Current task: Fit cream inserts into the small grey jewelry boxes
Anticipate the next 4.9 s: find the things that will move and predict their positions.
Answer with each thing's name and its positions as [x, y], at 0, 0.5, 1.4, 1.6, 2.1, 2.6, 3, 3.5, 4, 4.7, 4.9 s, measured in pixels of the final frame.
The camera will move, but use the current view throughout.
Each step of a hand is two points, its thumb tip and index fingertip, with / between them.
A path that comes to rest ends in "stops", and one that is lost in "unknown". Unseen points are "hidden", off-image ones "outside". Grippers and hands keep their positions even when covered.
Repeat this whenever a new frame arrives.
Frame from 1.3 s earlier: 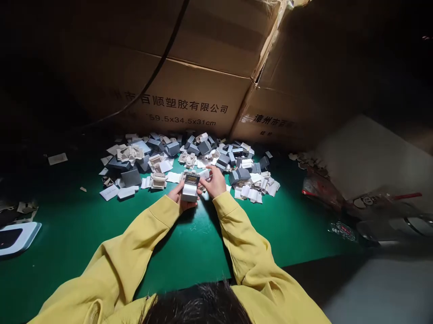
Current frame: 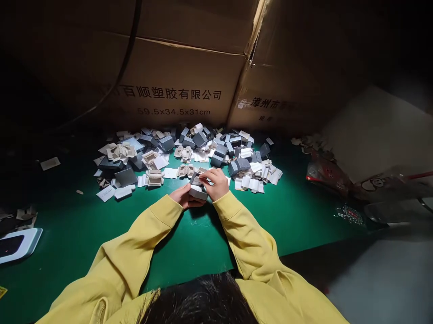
grey jewelry box: [198, 188] [199, 190] [192, 179] [189, 178] [189, 179] [188, 179] [190, 179] stops
cream slotted insert: hidden hidden [214, 177] [210, 178] [205, 180] [201, 183] [202, 183] [202, 177] [201, 177] [204, 178] [200, 176]
left hand: [193, 183]/[201, 187] [194, 186]/[202, 186] [183, 176]/[195, 178] [182, 175]/[194, 175] [180, 175]/[193, 175] [179, 174]/[193, 174] [181, 174]/[194, 176] [189, 179]/[191, 170] stops
right hand: [201, 177]/[197, 179] [202, 178]/[205, 178] [221, 185]/[219, 175] [219, 185]/[214, 173] [212, 188]/[203, 177] [203, 191]/[198, 176] [202, 189]/[199, 177] [202, 180]/[205, 170] [198, 186]/[199, 176] [196, 191]/[194, 183] [192, 194]/[193, 181]

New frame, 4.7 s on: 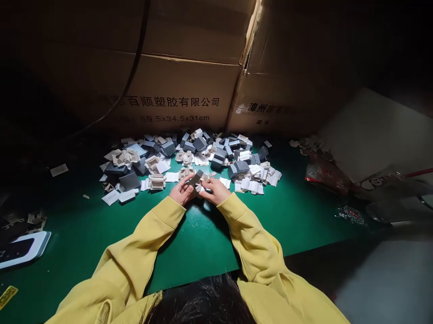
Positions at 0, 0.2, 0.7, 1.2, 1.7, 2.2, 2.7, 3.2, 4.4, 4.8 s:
cream slotted insert: [204, 181] [201, 179] [193, 180] [192, 180] [197, 185] [199, 185] hidden hidden hidden [195, 188]
left hand: [194, 185]/[194, 175] [192, 183]/[192, 174] [186, 179]/[190, 177] [187, 179]/[189, 172] [194, 184]/[193, 172] [193, 183]/[194, 173] [196, 186]/[197, 178] [195, 186]/[196, 178] [195, 186]/[196, 178] [192, 182]/[193, 178]

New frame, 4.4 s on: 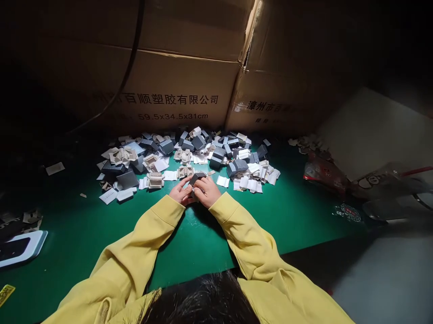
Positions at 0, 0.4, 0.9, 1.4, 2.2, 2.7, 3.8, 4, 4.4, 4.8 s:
grey jewelry box: [197, 182] [193, 180] [190, 179] [188, 177] [188, 177] [190, 179] [201, 186] [201, 185] [197, 187] [211, 173]
left hand: [193, 185]/[195, 176] [190, 181]/[192, 176] [186, 178]/[188, 176] [182, 177]/[187, 174] [182, 177]/[187, 171] [184, 177]/[189, 171] [199, 192]/[201, 182] [197, 191]/[200, 182] [193, 191]/[198, 182] [206, 179]/[214, 169]
right hand: [193, 189]/[190, 190] [187, 193]/[189, 187] [193, 191]/[187, 183] [195, 187]/[190, 180] [197, 187]/[192, 179] [199, 181]/[199, 180] [195, 187]/[196, 189] unknown

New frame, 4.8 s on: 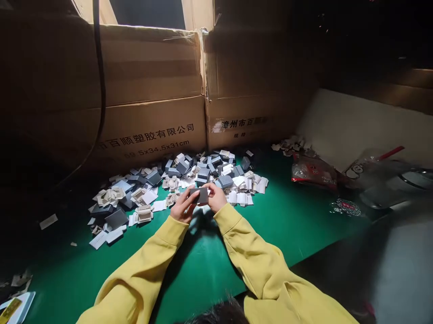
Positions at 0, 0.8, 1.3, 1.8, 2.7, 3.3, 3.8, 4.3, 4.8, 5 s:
grey jewelry box: [200, 195] [213, 175] stops
grey jewelry box: [116, 220] [116, 220] [115, 214] [137, 210] [170, 203] [183, 197] [189, 201] [193, 205] stops
white liner card: [212, 202] [212, 202] hidden hidden hidden [192, 200] [207, 184] [193, 203] stops
left hand: [193, 202]/[198, 192] [186, 192]/[188, 180] [128, 210]/[116, 208] unknown
right hand: [196, 199]/[203, 190] [227, 180]/[227, 169] [196, 209]/[189, 209] [207, 199]/[200, 199] [211, 200]/[210, 202] [196, 205]/[192, 205] [210, 189]/[210, 188] [194, 207]/[192, 209] [195, 211]/[192, 213] [196, 214]/[191, 213]

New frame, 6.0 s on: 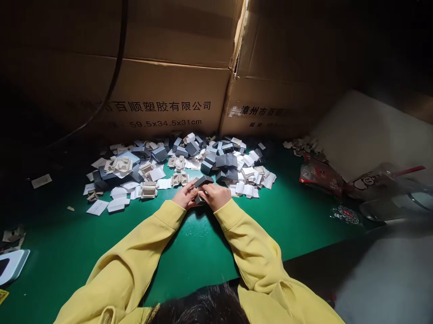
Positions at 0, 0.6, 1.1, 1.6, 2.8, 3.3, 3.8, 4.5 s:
grey jewelry box: [202, 188] [199, 187] [167, 180] [160, 179] [147, 179] [179, 184] [183, 187] [187, 189]
white liner card: hidden hidden [167, 183] [161, 181] [148, 182] [178, 187] [182, 189] [185, 190]
cream lid liner card: hidden hidden hidden hidden [187, 179] [199, 173] [197, 178] [193, 175]
right hand: [198, 190]/[202, 190] [205, 188]/[201, 187] [206, 186]/[203, 182] [193, 172]/[189, 170] [185, 182]/[185, 180] [196, 175]/[200, 166] [200, 175]/[202, 178] [196, 174]/[199, 175]

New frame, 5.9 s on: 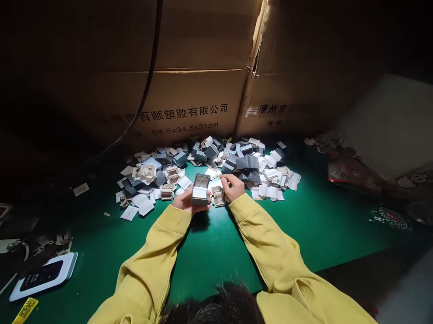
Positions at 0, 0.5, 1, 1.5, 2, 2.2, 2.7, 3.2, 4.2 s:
grey jewelry box: [200, 190] [158, 187] [180, 187] [199, 187] [198, 188] [199, 187] [203, 189] [203, 189] [206, 191]
white liner card: [200, 193] [159, 188] [181, 189] [199, 190] [197, 190] [199, 191] [203, 193] [203, 193] hidden
cream slotted insert: hidden hidden [196, 164] [227, 186] [222, 192] [221, 192] [217, 195] [216, 194] [220, 187]
left hand: [195, 187]/[205, 188] [156, 183]/[167, 181] unknown
right hand: [221, 178]/[217, 180] [181, 172]/[176, 163] [198, 165]/[193, 162] [230, 186]/[228, 184] [230, 194]/[224, 183] [224, 202]/[221, 187] [221, 202]/[214, 190] [215, 203]/[213, 191] [220, 188]/[221, 180]

